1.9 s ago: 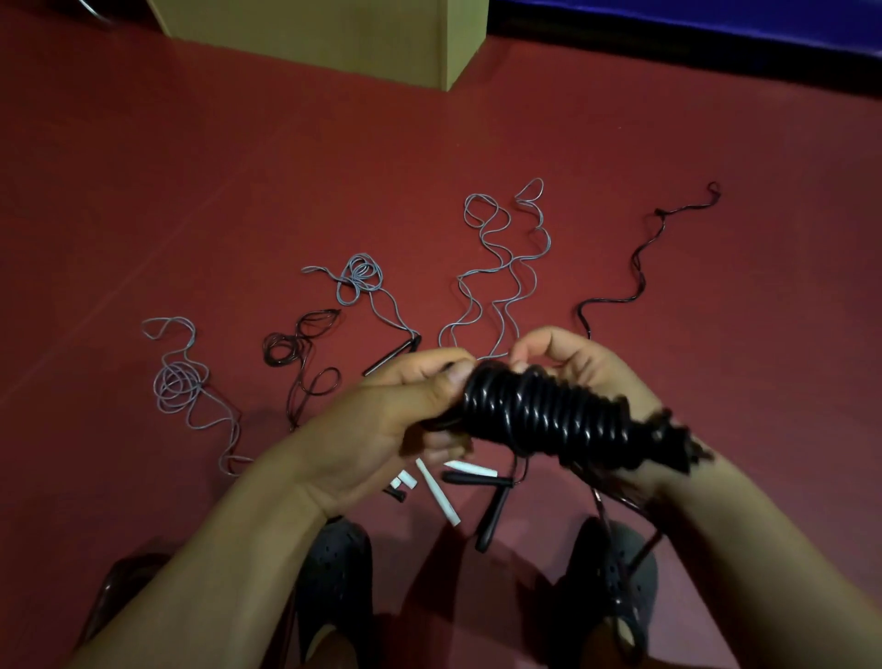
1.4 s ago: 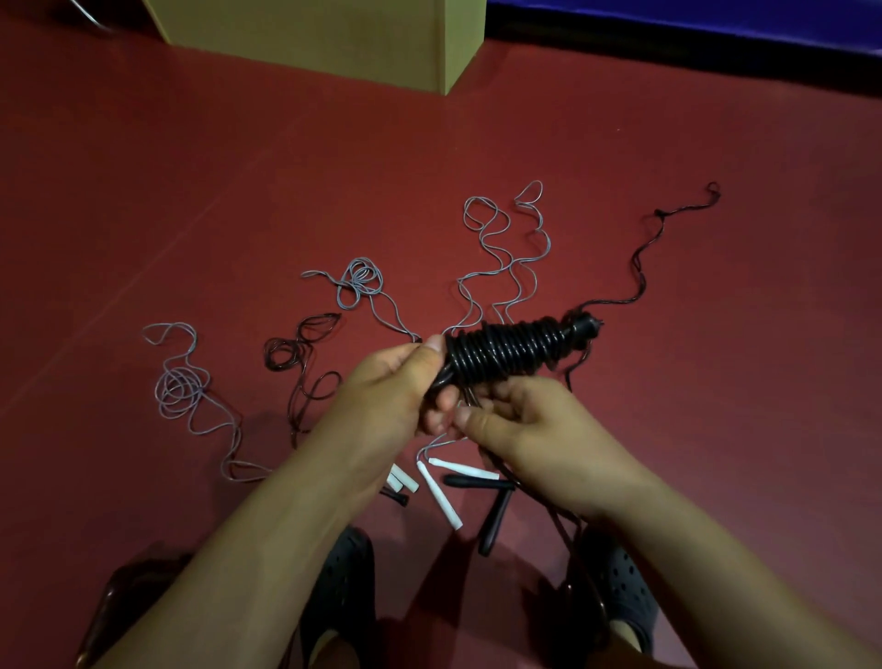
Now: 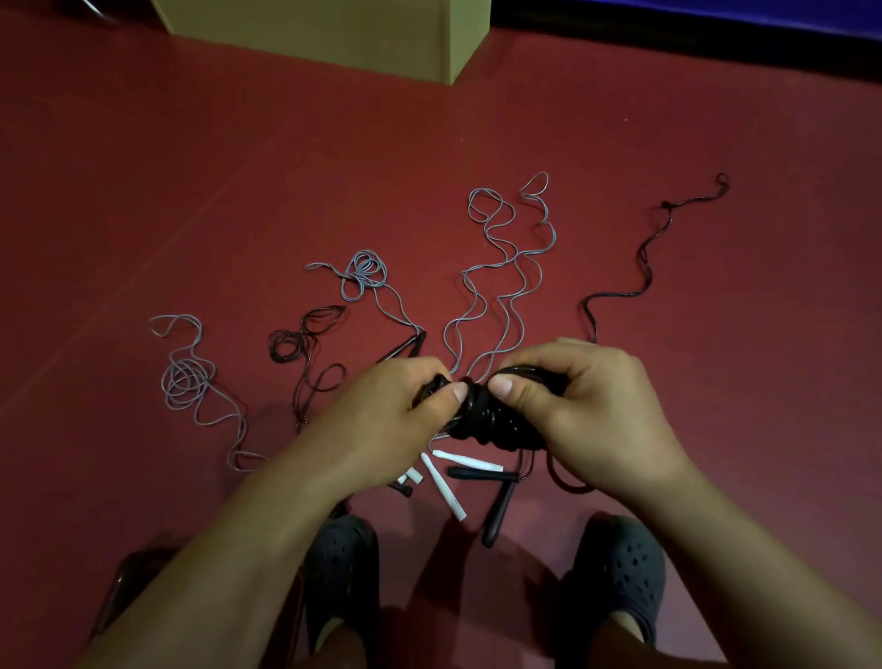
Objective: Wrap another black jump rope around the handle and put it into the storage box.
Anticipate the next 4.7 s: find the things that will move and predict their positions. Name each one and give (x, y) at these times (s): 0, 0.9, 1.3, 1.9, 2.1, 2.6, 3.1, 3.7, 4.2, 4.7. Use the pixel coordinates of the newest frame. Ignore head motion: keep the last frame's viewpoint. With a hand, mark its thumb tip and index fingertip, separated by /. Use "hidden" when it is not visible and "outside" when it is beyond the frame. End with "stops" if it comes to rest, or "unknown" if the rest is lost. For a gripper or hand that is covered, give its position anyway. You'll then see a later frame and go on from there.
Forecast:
black jump rope with slim handles: (493, 414) (511, 371) (452, 399) (445, 417) (456, 396) (467, 388) (477, 408) (473, 391) (459, 406) (451, 428)
left hand: (463, 383)/(448, 413) (470, 326)/(498, 340) (443, 294)/(482, 355) (521, 367)/(499, 376) (522, 434)/(511, 393) (510, 419)/(499, 372) (490, 388)/(496, 350) (483, 352)/(516, 334) (484, 325)/(495, 353) (515, 359)/(507, 378)
right hand: (497, 382)/(495, 384) (518, 329)/(508, 333) (464, 385)/(451, 383) (505, 385)/(490, 402) (523, 388)/(517, 408) (537, 369)/(553, 396) (525, 368)/(527, 389) (496, 387)/(506, 391) (485, 375)/(513, 420) (534, 382)/(502, 346)

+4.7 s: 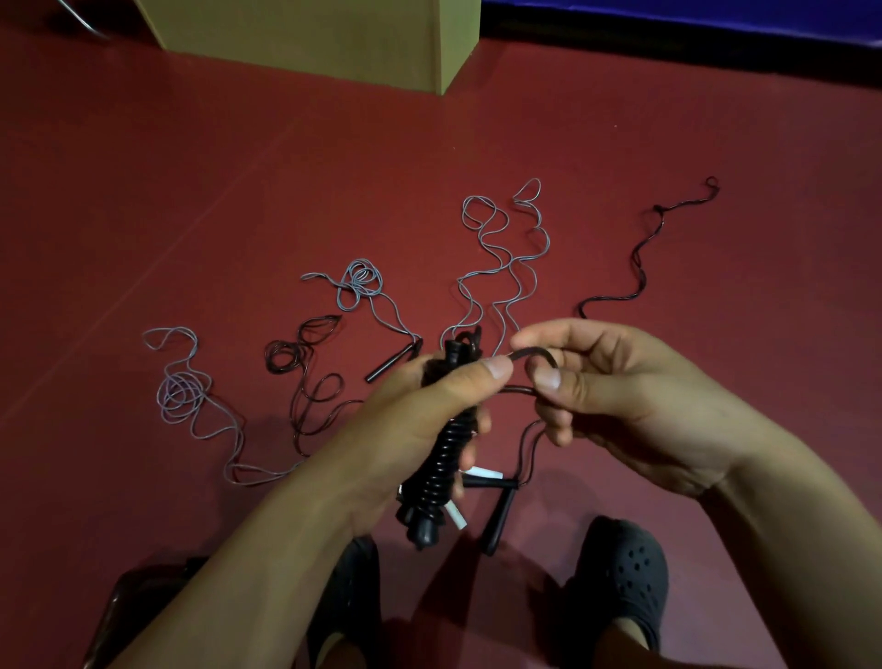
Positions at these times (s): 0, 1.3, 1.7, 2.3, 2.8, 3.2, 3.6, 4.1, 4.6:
black jump rope with slim handles: (448, 439) (445, 430) (460, 441) (466, 390) (474, 409) (473, 407) (474, 406) (475, 404) (466, 380)
left hand: (511, 369)/(503, 387) (493, 355)/(483, 376) (500, 379)/(513, 380) (511, 403)/(513, 400) (514, 427)/(509, 412) (515, 416)/(509, 415) (515, 421)/(488, 415) (528, 426)/(496, 391) (519, 371)/(489, 382)
right hand: (530, 391)/(498, 356) (538, 353)/(540, 346) (521, 373)/(516, 345) (510, 365)/(482, 358) (501, 402)/(489, 380) (501, 391)/(501, 388) (501, 366)/(492, 394) (506, 370)/(497, 395) (529, 327)/(514, 336)

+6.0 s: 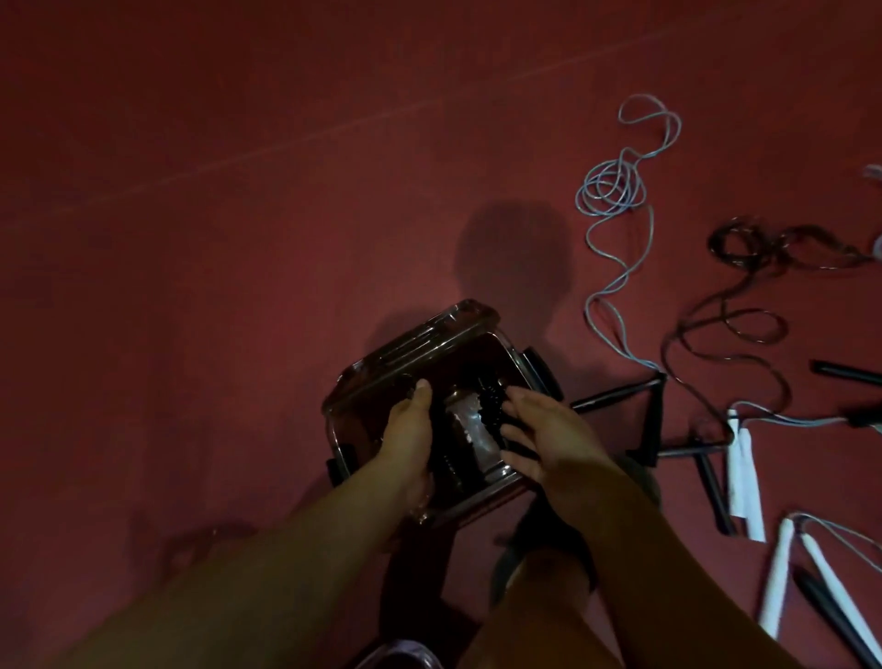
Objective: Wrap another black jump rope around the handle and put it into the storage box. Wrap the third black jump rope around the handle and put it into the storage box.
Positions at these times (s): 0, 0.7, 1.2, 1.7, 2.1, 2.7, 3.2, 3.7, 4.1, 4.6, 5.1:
black jump rope with slim handles: (446, 448) (493, 400) hidden hidden hidden hidden hidden hidden hidden hidden hidden
black jump rope with thick handles: (834, 614) (834, 614) (834, 614) (834, 614) (817, 658) (819, 641) outside outside hidden outside outside
left hand: (427, 379)/(436, 394) (537, 432)/(528, 419) outside outside outside/(848, 654) outside outside unknown
right hand: (510, 393)/(502, 384) (604, 418)/(591, 430) outside outside outside outside outside unknown

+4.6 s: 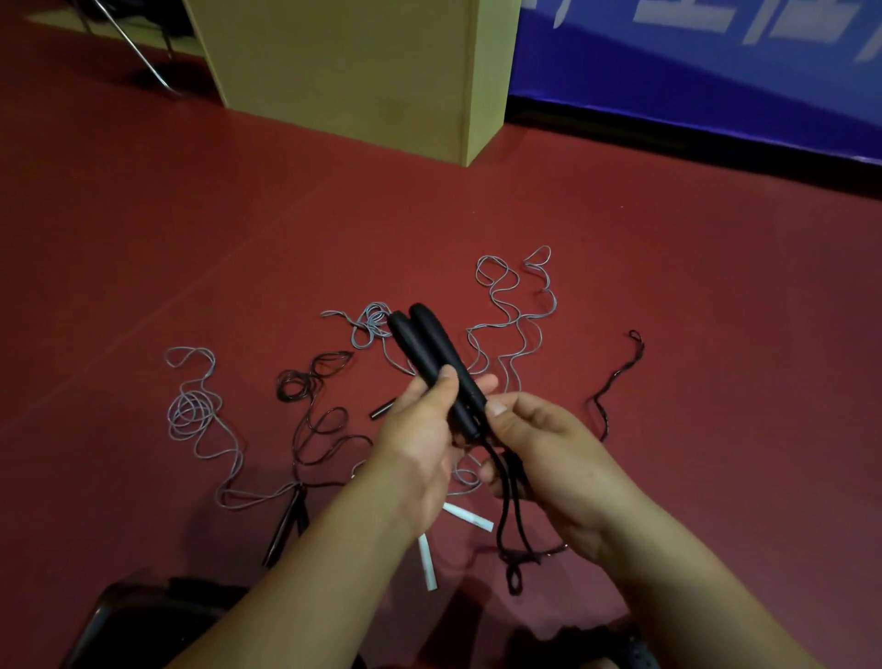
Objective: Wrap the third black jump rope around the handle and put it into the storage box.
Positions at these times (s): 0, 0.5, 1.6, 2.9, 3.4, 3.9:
black jump rope with thick handles: (438, 370) (437, 358) (463, 492) (430, 390) (428, 404) (494, 479)
left hand: (455, 367)/(475, 368) (454, 366)/(459, 372) (475, 449)/(472, 509) (438, 391)/(450, 393) (429, 420)/(432, 425) (498, 506)/(489, 508)
right hand: (485, 404)/(465, 417) (499, 396)/(498, 498) (533, 410)/(548, 434) (488, 432)/(499, 449) (498, 425)/(514, 442) (502, 409)/(512, 405)

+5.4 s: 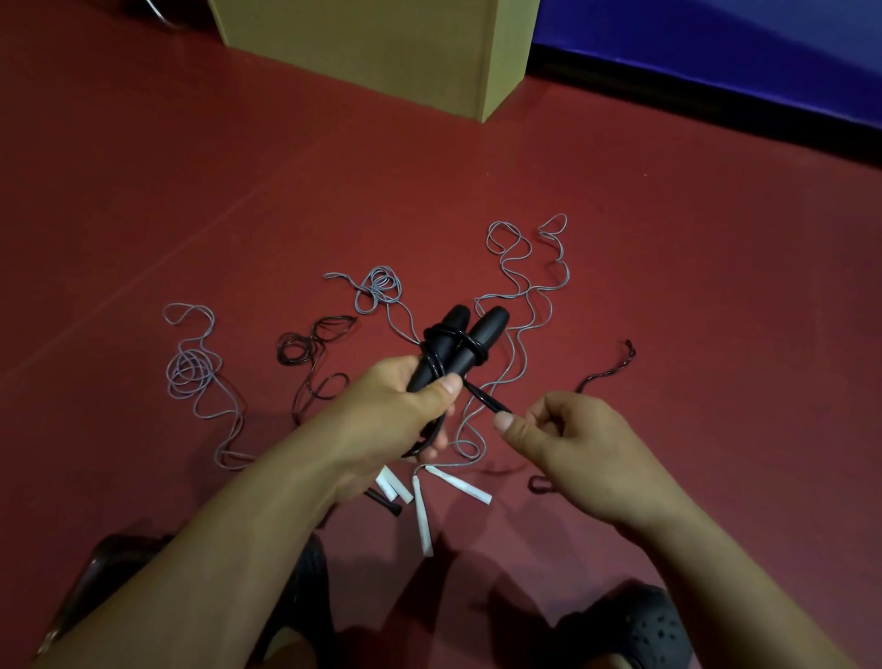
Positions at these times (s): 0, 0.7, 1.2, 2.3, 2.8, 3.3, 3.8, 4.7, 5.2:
black jump rope with thick handles: (449, 356) (445, 383) (487, 442) (462, 342) (440, 367) (442, 395) (513, 457) (500, 356) (481, 350)
left hand: (455, 379)/(454, 399) (453, 403)/(454, 397) (486, 478)/(458, 461) (470, 373)/(476, 372) (437, 389)/(443, 399) (439, 419)/(430, 428) (494, 476)/(497, 485) (503, 384)/(516, 392) (477, 370)/(485, 390)
right hand: (496, 414)/(527, 443) (498, 404)/(514, 420) (495, 401)/(501, 395) (521, 377)/(526, 425) (520, 432)/(541, 440) (535, 390)/(547, 412) (528, 390)/(529, 393) (506, 396)/(486, 391) (489, 412)/(538, 456)

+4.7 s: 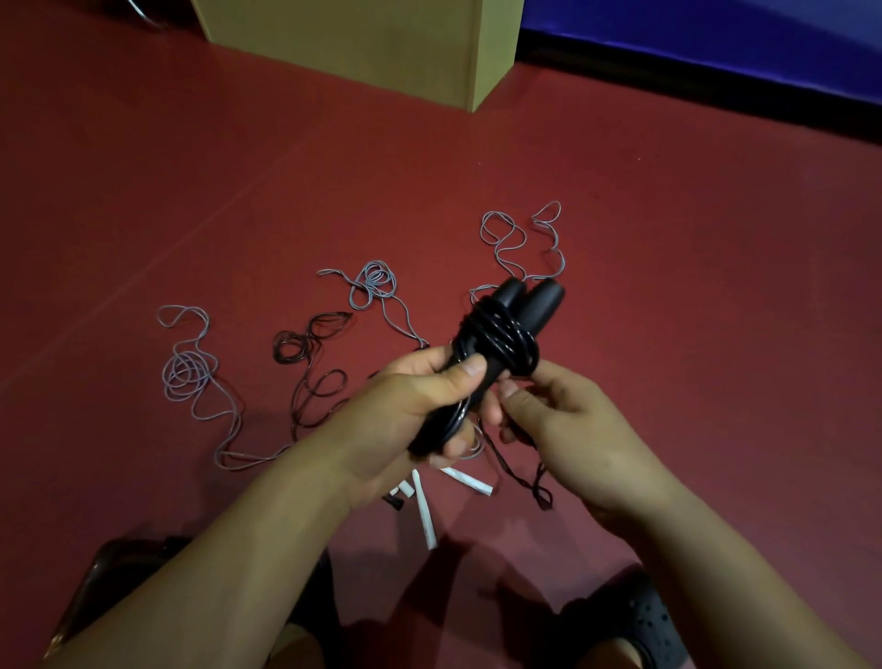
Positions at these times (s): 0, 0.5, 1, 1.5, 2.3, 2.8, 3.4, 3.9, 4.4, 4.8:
black jump rope with thick handles: (491, 345) (472, 340) (442, 340) (451, 381) (532, 451) (537, 411) (512, 348) (482, 343) (439, 336) (448, 356)
left hand: (493, 373)/(507, 381) (468, 360)/(477, 380) (440, 354)/(440, 367) (449, 407)/(436, 406) (509, 474)/(500, 480) (490, 427)/(512, 436) (491, 388)/(514, 388) (464, 372)/(473, 381) (428, 362)/(430, 359) (439, 381)/(439, 377)
right hand: (499, 385)/(478, 381) (481, 402)/(532, 444) (493, 396)/(545, 441) (508, 375)/(509, 404) (536, 370)/(545, 364) unknown

